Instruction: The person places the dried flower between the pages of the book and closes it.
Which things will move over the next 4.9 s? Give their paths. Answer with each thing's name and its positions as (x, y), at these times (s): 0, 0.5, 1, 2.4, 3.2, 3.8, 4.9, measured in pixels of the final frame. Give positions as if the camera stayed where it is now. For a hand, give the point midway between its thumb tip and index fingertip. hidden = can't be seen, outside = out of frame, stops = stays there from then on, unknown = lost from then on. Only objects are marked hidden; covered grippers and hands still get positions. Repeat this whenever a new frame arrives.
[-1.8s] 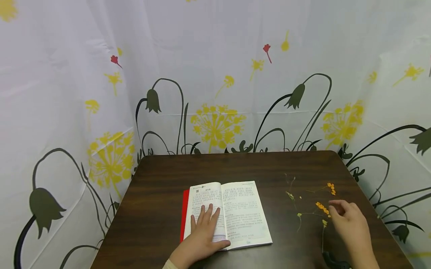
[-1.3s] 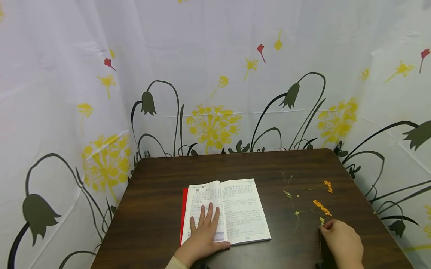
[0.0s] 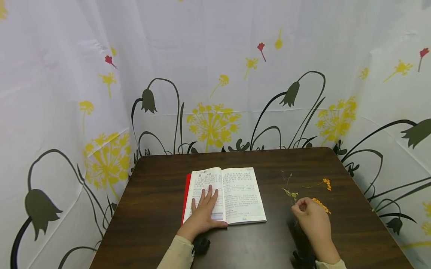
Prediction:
small yellow-green dried flower: (294, 197) (250, 177) (227, 180) (224, 186) (224, 186) (224, 186) hidden
right hand: (287, 206) (241, 186) (219, 187) (246, 213) (242, 207) (238, 192) (213, 215)

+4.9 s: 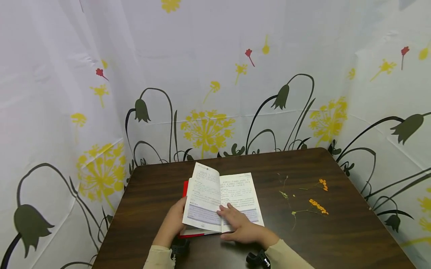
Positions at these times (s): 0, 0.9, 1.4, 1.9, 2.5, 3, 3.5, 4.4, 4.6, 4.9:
small pale dried flower on thin stem: (294, 214) (294, 214) (294, 214) (294, 214) (294, 214) (290, 214) (289, 215) (281, 208) (280, 201) (263, 195)
right hand: (210, 222) (216, 221) (217, 222) (221, 223) (281, 212) (282, 217) (283, 218) (273, 210) (271, 203) (255, 196)

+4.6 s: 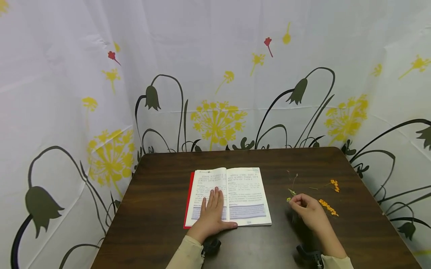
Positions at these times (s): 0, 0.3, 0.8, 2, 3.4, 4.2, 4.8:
small pale dried flower on thin stem: (289, 200) (272, 193) (236, 186) (234, 187) (234, 187) (234, 187) hidden
right hand: (279, 201) (263, 192) (228, 186) (230, 190) (247, 208) (231, 208) (220, 222)

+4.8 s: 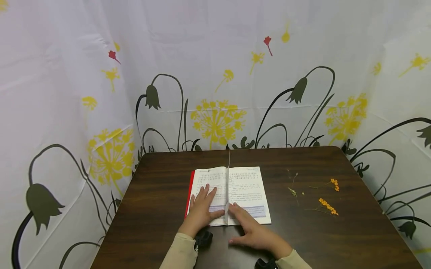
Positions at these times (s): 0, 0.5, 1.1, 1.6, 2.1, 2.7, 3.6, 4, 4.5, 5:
pale green dried sprig: (293, 192) (293, 192) (293, 192) (293, 192) (293, 192) (293, 192) (292, 192) (291, 191) (291, 190) (282, 183)
left hand: (212, 198) (187, 183) (219, 195) (220, 201) (220, 200) (222, 204) (222, 204) unknown
right hand: (220, 221) (216, 225) (217, 226) (218, 226) (219, 226) (250, 194) (286, 195) (288, 196) (288, 196) (275, 188)

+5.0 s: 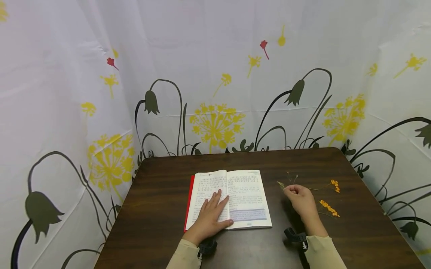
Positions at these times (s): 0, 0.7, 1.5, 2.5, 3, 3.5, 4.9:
pale green dried sprig: (281, 185) (237, 192) (236, 196) stops
right hand: (275, 190) (231, 195) (233, 194) (253, 212) (253, 213) (251, 211) (230, 213)

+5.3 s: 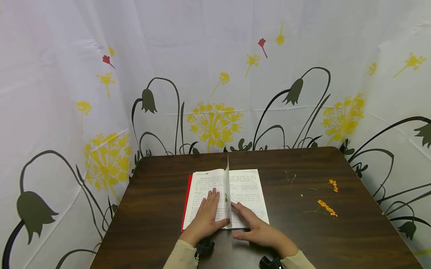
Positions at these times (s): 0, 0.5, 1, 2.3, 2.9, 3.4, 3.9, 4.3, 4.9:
long orange dried flower sprig: (327, 208) (327, 208) (327, 208) (327, 208) (327, 208) (321, 204) (312, 202) (308, 201) (304, 200)
right hand: (224, 217) (219, 226) (217, 229) (225, 233) (273, 215) (307, 206) (303, 206) (306, 211) (301, 213)

